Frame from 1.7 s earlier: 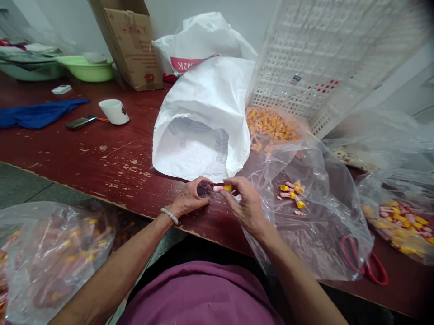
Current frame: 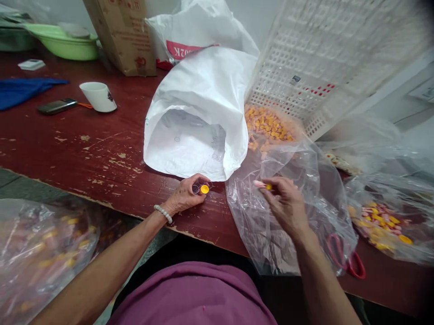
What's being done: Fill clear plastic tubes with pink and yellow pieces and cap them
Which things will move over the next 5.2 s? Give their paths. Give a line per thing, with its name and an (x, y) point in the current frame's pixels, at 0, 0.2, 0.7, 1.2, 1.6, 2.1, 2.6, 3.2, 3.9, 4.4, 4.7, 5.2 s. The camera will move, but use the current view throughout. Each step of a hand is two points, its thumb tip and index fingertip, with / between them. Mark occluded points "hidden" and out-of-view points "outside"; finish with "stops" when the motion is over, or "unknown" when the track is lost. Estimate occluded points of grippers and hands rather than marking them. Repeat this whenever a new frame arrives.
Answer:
bunch of clear plastic tubes: (201, 188) (201, 188) (201, 186) (202, 186) (199, 187) (202, 186) (203, 186) (202, 185) (200, 185) (199, 184) (176, 188) outside
pink piece with yellow cap: (264, 185) (215, 184) (206, 181) (209, 182) (209, 183) (209, 185) (211, 184) hidden hidden hidden hidden hidden
pink piece with yellow cap: hidden (289, 206) (289, 206) (292, 204) (204, 181) (198, 180) (202, 180) (200, 181) hidden hidden hidden hidden
pink piece with yellow cap: hidden hidden hidden hidden hidden hidden (279, 182) (209, 180) (194, 188) (195, 187) (170, 192) hidden
left hand: (205, 194)/(209, 183) (205, 193)/(209, 184) (204, 193)/(205, 182) (204, 194)/(205, 183) (203, 194)/(205, 184) (204, 194)/(203, 186) (204, 194)/(206, 184) (205, 193)/(205, 178) (207, 192)/(203, 176) (204, 194)/(203, 176) (185, 197)/(182, 180) outside
right hand: (261, 188)/(260, 183) (218, 184)/(212, 180) (218, 196)/(204, 183) (291, 201)/(291, 203) (202, 183)/(203, 180) (210, 186)/(200, 179) (276, 185)/(269, 179) (212, 183)/(213, 174) (199, 194)/(196, 187) (212, 199)/(200, 184) (224, 191)/(219, 175) unknown

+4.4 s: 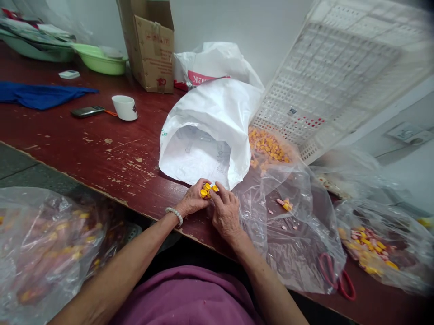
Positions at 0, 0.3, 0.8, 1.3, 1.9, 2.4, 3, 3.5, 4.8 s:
bunch of clear plastic tubes: (207, 191) (190, 191) outside outside hidden hidden hidden hidden hidden
bunch of clear plastic tubes: hidden hidden hidden hidden (179, 188) (180, 203) (177, 193) (174, 185) (188, 190)
pink piece with yellow cap: (203, 193) (184, 195) hidden hidden hidden hidden hidden hidden hidden
left hand: (211, 200)/(212, 184) (197, 201)/(196, 185) outside outside (191, 189)/(192, 178) (181, 198)/(192, 192) (182, 190)/(185, 183) (176, 182)/(176, 180) (191, 188)/(193, 177)
right hand: (219, 205)/(209, 190) (230, 199)/(227, 184) unknown

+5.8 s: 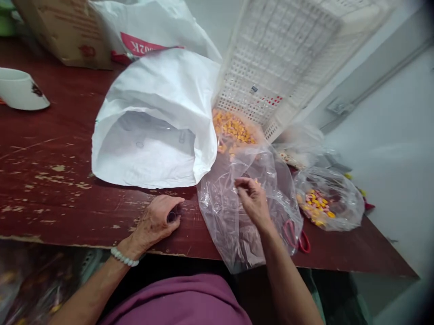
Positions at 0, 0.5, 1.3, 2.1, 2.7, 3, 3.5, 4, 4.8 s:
bunch of clear plastic tubes: (174, 214) (171, 213) (159, 208) (185, 216) (181, 211) (189, 215) (190, 216) (181, 211) (198, 221)
pink piece with yellow cap: hidden hidden (235, 187) (197, 210) (191, 202) (199, 208) (202, 209) (191, 204) (205, 213)
pink piece with yellow cap: hidden hidden hidden (239, 194) (241, 186) (219, 222) (195, 224) (185, 214) (203, 231)
pink piece with yellow cap: hidden hidden hidden (249, 206) (249, 206) (249, 206) (249, 206) (230, 212) (199, 223)
left hand: (177, 216)/(185, 201) (177, 213)/(184, 201) (173, 207)/(171, 194) (194, 226)/(198, 211) (191, 219)/(191, 205) (198, 225)/(199, 210) (198, 226)/(200, 212) (187, 219)/(189, 205) (195, 229)/(203, 221)
right hand: (238, 188)/(232, 180) (249, 180)/(253, 175) (236, 190)/(238, 189) (219, 223)/(201, 209) (241, 185)/(240, 183) (222, 215)/(209, 208) (216, 230)/(194, 221) (246, 195)/(241, 191) (212, 215)/(206, 209)

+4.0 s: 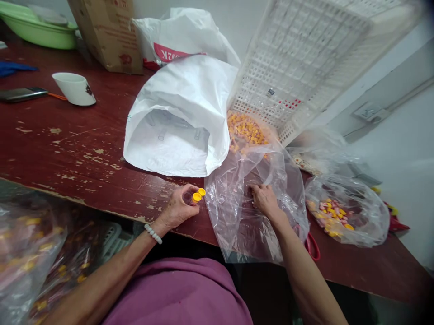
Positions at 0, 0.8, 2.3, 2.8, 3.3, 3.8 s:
bunch of clear plastic tubes: (193, 197) (208, 208) (192, 194) (202, 198) (188, 197) (115, 226)
pink piece with yellow cap: (202, 192) (214, 201) (199, 191) hidden hidden hidden
pink piece with yellow cap: (197, 197) (211, 212) (195, 194) hidden hidden hidden
pink piece with yellow cap: (237, 198) (208, 204) (192, 184) hidden hidden hidden
pink piece with yellow cap: hidden hidden (258, 169) (200, 198) hidden hidden
left hand: (198, 205)/(200, 193) (204, 214)/(212, 208) (195, 202)/(196, 195) (208, 205)/(208, 197) (197, 211)/(198, 198) (140, 235)/(136, 225)
right hand: (255, 193)/(251, 189) (220, 201)/(215, 196) (251, 166)/(254, 168) (200, 207)/(200, 200) (182, 228)/(198, 179) (119, 255)/(103, 217)

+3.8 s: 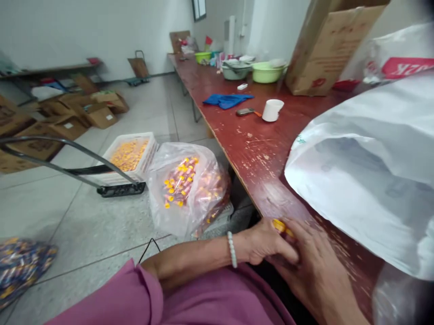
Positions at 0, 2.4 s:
large clear bag of filled tubes: (184, 188) (194, 173)
left hand: (304, 264)/(301, 248) (161, 155)/(156, 157)
right hand: (271, 254)/(284, 220) (216, 153)/(216, 145)

